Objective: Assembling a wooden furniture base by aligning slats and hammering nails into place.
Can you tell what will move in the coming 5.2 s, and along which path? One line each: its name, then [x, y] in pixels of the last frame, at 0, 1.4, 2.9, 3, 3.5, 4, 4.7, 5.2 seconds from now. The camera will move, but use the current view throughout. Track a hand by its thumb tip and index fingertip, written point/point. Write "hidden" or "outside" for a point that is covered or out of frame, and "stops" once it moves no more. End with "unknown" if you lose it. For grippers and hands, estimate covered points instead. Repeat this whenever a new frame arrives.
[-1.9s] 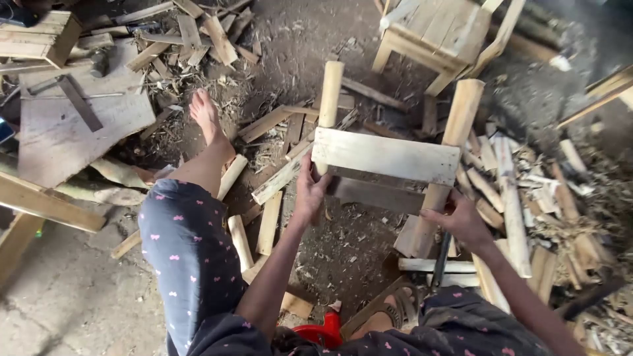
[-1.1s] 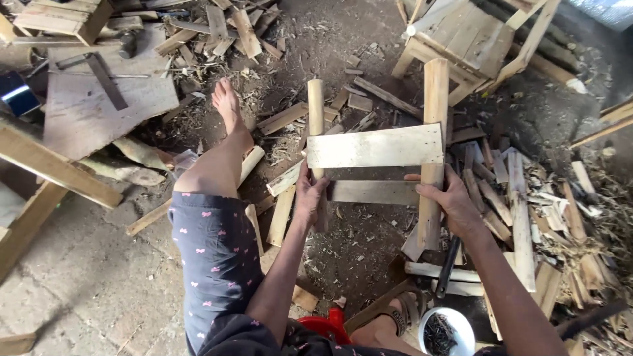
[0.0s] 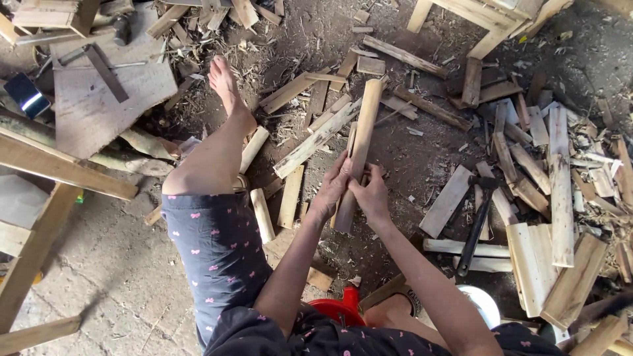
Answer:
wooden frame of two legs with cross slats: [360, 148] [395, 192] [422, 165] [428, 158] [427, 152] [427, 154] [427, 152] [451, 133]
long pale half-round pole with dark marks: [318, 137] [318, 137] [318, 137] [318, 137] [318, 137] [318, 137] [351, 126] [351, 129]
left hand: [358, 160]/[357, 152] [251, 118]/[219, 62] [273, 86]/[236, 58] [281, 89]/[237, 59] [306, 62]/[261, 44] [289, 140]/[264, 127] [312, 183]/[301, 172] [312, 186]/[308, 166]
right hand: [348, 180]/[362, 166] [408, 217]/[431, 219] [436, 192]/[458, 193] [440, 185]/[463, 188] [443, 180]/[461, 183] [451, 208]/[453, 204] [423, 208]/[438, 209] [442, 189]/[448, 190]

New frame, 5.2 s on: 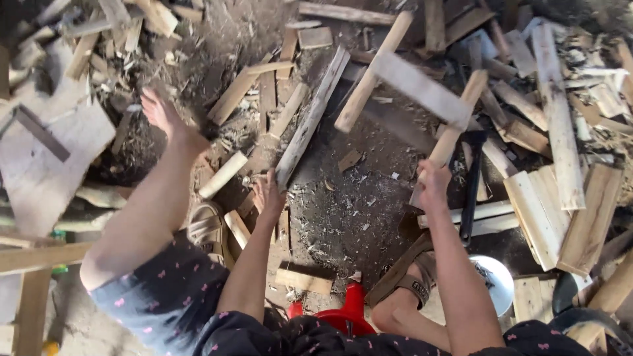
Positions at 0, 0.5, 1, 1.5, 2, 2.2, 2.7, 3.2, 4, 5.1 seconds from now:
wooden frame of two legs with cross slats: [417, 97] [391, 42] [393, 35] stops
long pale half-round pole with dark marks: [312, 119] [356, 151] [366, 144] [362, 152] [362, 153] [362, 154] [363, 154] [361, 156] [323, 150] [335, 142]
long pale half-round pole with notched end: [559, 117] [559, 117] [559, 117] [559, 117] [559, 117] [559, 117] [552, 111] [517, 123] [362, 151] [394, 156]
left hand: [287, 193]/[276, 174] [350, 224]/[338, 200] [360, 216]/[341, 199] [354, 218]/[342, 204] [354, 219]/[341, 204] [360, 230]/[341, 205] [360, 228]/[343, 201] [358, 230]/[341, 203] [321, 218]/[307, 196] [331, 210]/[314, 190]
right hand: [420, 163]/[428, 162] [406, 93]/[416, 94] [372, 171]/[375, 167] [529, 158]/[527, 157] outside [602, 280]/[619, 276] [544, 170]/[575, 186] [554, 226]/[549, 219] [335, 220]/[360, 209] [357, 238]/[367, 241]

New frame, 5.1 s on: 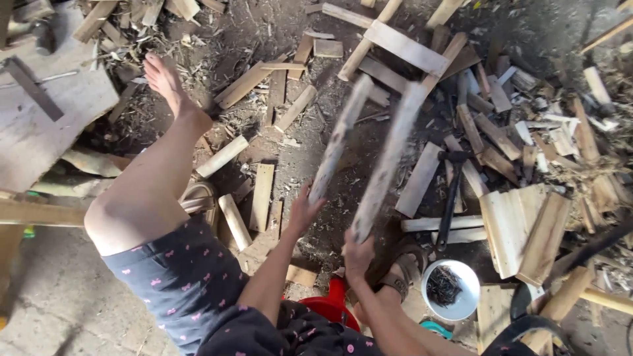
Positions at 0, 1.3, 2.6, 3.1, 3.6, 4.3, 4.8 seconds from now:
long pale half-round pole with dark marks: [339, 140] [332, 132] [331, 136] [331, 138] [332, 137] [325, 133] [320, 128]
long pale half-round pole with notched end: [388, 162] [385, 168] [375, 171] [381, 161] [399, 143] [398, 149] [397, 156]
left hand: [332, 200]/[316, 181] [315, 188]/[307, 182] [311, 200]/[300, 181] [312, 204]/[301, 184] [319, 204]/[307, 184] [317, 200]/[304, 183] [312, 198]/[294, 178]
right hand: [350, 230]/[357, 236] [367, 207]/[381, 209] [350, 217]/[365, 212] [353, 198]/[371, 196] [367, 181]/[382, 182] [371, 202]/[388, 201] [408, 204]/[419, 204]

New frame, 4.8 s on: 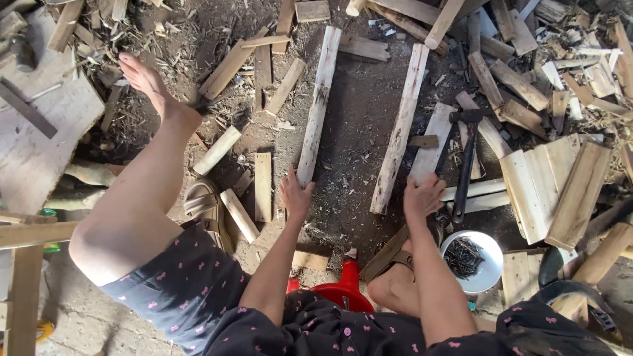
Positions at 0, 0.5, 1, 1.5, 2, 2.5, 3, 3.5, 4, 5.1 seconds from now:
long pale half-round pole with notched end: [401, 129] [401, 129] [401, 129] [401, 129] [403, 121] [402, 93] stops
flat pale wooden slat: [432, 143] [434, 146] [471, 138] [371, 144] [369, 79] [399, 18] [400, 12] [400, 5] [399, 15] [365, 141]
left hand: [314, 183]/[293, 166] [312, 186]/[288, 171] [306, 180]/[284, 171] [336, 134]/[339, 131] [358, 72]/[351, 74] [387, 13]/[376, 13] [386, 13]/[379, 15] [390, 3]/[383, 7] [387, 13]/[378, 16] [318, 142]/[305, 141]
right hand: [416, 180]/[429, 179] [418, 172]/[439, 175] [495, 150]/[499, 151] [422, 150]/[421, 149] [376, 151]/[402, 145] [443, 53]/[456, 47] [438, 27]/[452, 16] [439, 24]/[451, 13] [441, 31]/[450, 19] [402, 160]/[404, 158]

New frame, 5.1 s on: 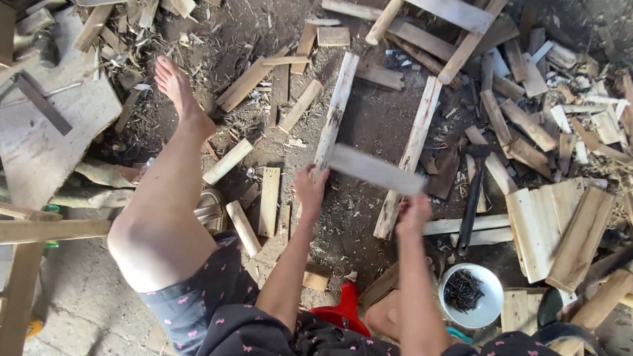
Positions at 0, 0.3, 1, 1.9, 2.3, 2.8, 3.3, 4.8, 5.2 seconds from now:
wooden frame of two legs with cross slats: [443, 16] [443, 16] [444, 14] [362, 160] [369, 170] [371, 170] [371, 169] [372, 165] [371, 164]
long pale half-round pole with dark marks: [333, 119] [334, 122] [337, 118] [339, 83] stops
flat pale wooden slat: [377, 170] [454, 174] stops
left hand: [330, 169]/[317, 165] [323, 181]/[311, 165] [327, 181]/[312, 162] [316, 199]/[306, 181] [322, 207]/[308, 190] [323, 218]/[306, 200] [307, 203]/[303, 210] [307, 202]/[303, 209] [317, 205]/[309, 206]
right hand: [413, 194]/[415, 192] [507, 188]/[534, 188] [449, 64]/[469, 60] [381, 216]/[402, 205] [390, 231]/[410, 218] [389, 236]/[402, 228] [406, 232]/[402, 237] [409, 233]/[407, 241] [402, 228]/[406, 233]

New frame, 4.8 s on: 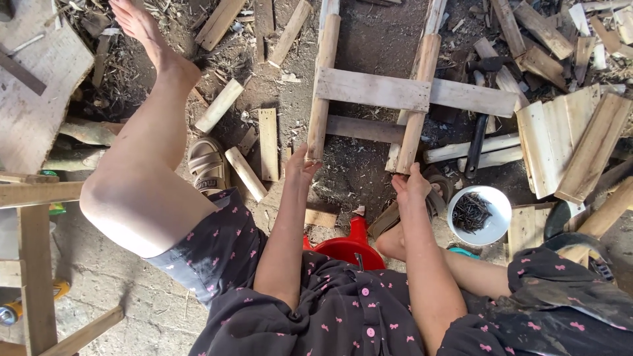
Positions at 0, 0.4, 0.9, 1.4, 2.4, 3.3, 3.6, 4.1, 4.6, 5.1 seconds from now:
long pale half-round pole with notched end: [433, 22] [433, 22] [433, 22] [433, 22] [433, 22] [433, 22] [433, 22] [433, 22] [437, 10] [417, 29]
left hand: [307, 141]/[304, 151] [318, 144]/[310, 148] [313, 145]/[311, 149] [313, 146]/[311, 151] [315, 145]/[307, 148] [319, 154]/[305, 124] [320, 153]/[306, 124] [321, 150]/[308, 124] [324, 148]/[310, 120] [323, 146]/[311, 118]
right hand: [415, 162]/[412, 172] [407, 159]/[411, 165] [403, 159]/[409, 164] [404, 158]/[407, 166] [469, 102]/[458, 107] [405, 130]/[420, 127] [412, 129]/[417, 131] [459, 66]/[459, 63] [430, 57]/[436, 53] [438, 7]/[448, 17]

